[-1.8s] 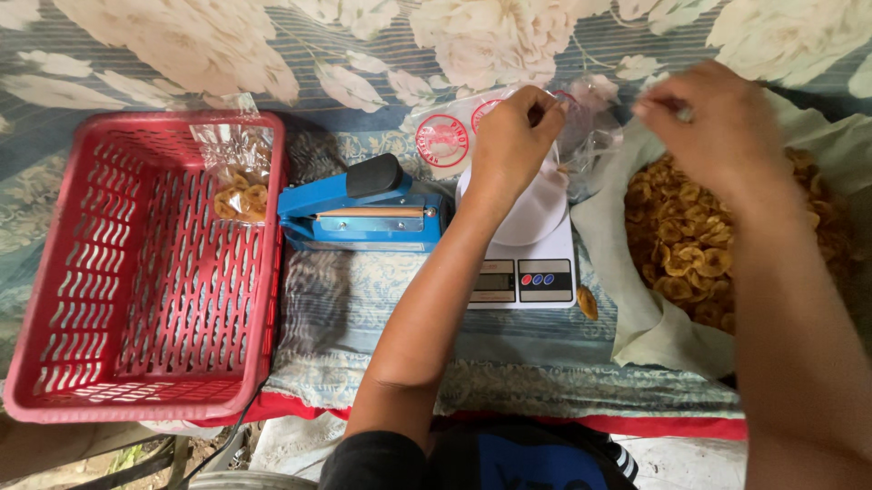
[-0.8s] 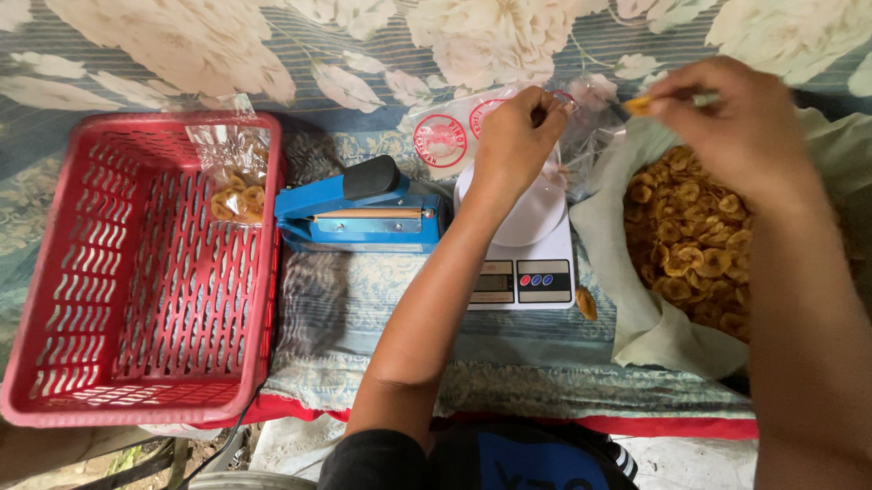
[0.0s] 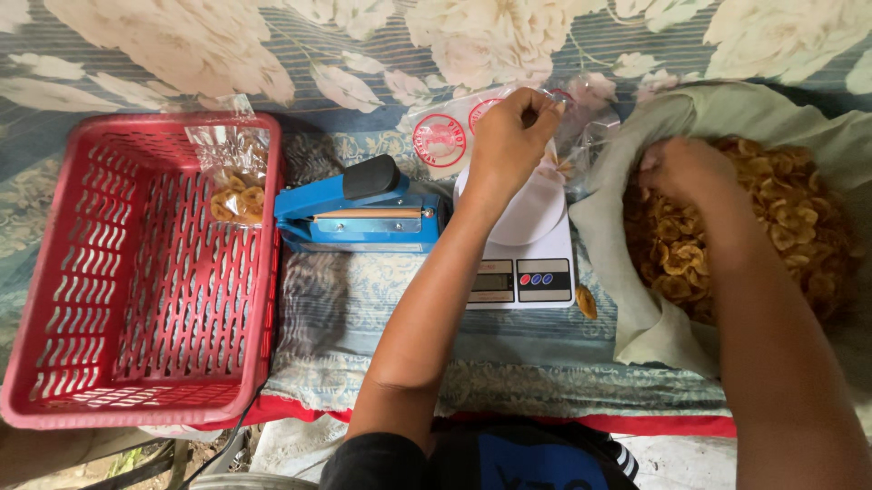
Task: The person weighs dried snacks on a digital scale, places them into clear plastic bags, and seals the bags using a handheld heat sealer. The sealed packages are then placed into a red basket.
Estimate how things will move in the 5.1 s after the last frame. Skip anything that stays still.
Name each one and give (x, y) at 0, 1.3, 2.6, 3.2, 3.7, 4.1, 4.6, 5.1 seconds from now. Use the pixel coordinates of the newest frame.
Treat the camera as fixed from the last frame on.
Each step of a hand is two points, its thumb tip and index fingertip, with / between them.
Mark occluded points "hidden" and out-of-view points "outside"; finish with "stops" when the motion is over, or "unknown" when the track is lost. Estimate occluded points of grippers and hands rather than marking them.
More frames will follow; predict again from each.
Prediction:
clear plastic bag: (578, 131) (578, 127) (560, 126) (565, 122) (569, 126) (561, 134) (555, 130) (557, 126)
yellow banana chip: hidden hidden hidden hidden (671, 205) (567, 99) (547, 124) hidden
left hand: (556, 109)/(549, 118) (562, 113)/(556, 118) (542, 103)/(537, 107) (547, 103)/(541, 115) (552, 104)/(546, 118) (550, 108)/(547, 111) (536, 107)/(538, 107) (541, 101)/(541, 112)
right hand: (640, 182)/(649, 167) (656, 219)/(653, 208) (578, 128)/(583, 115) (646, 242)/(660, 225) (674, 204)/(668, 190) (575, 108)/(580, 88) (587, 113)/(581, 87) (666, 237)/(677, 229)

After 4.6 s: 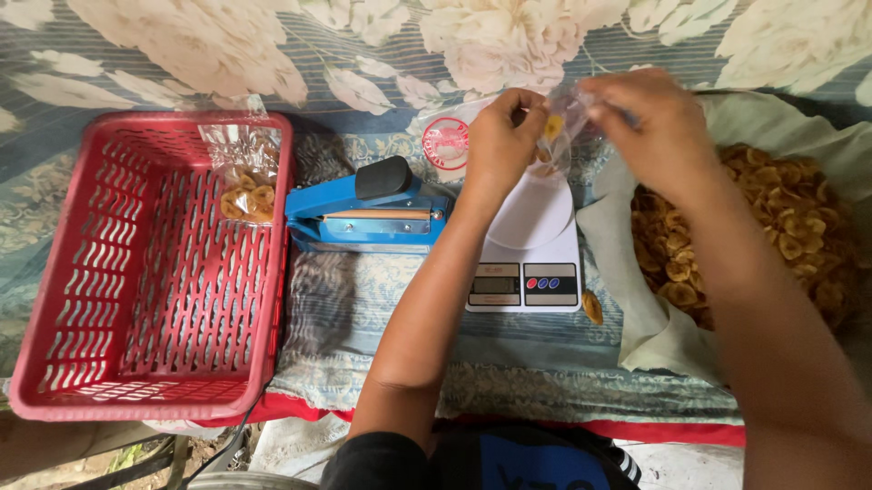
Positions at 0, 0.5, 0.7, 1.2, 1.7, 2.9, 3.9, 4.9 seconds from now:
yellow banana chip: hidden hidden hidden hidden (663, 122) (553, 142) (562, 141) (561, 143)
right hand: (592, 114)/(587, 88) (671, 239)/(682, 231) (669, 241)/(673, 227) (650, 210)/(649, 194) (680, 124)/(676, 117) (637, 112)/(638, 103) (674, 218)/(685, 203) (576, 123)/(581, 110)

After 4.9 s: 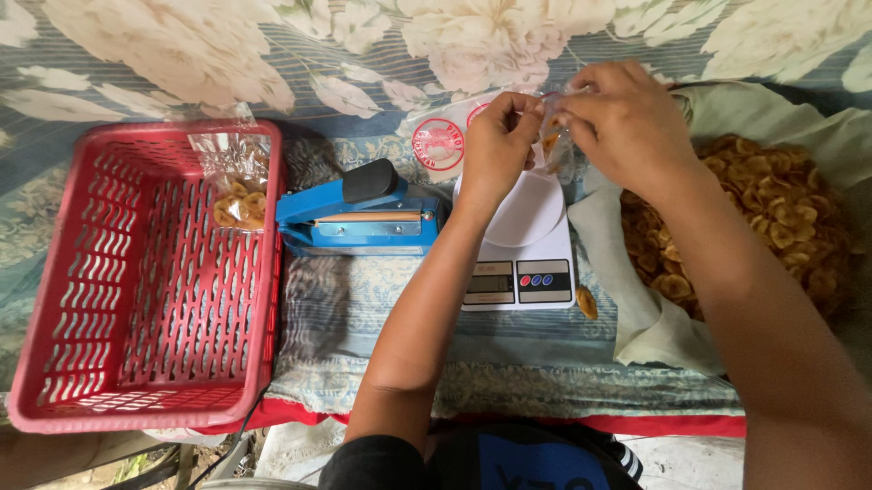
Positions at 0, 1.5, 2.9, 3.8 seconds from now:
right hand: (563, 120)/(567, 108) (687, 214)/(679, 178) (668, 210)/(669, 199) (658, 222)/(662, 205)

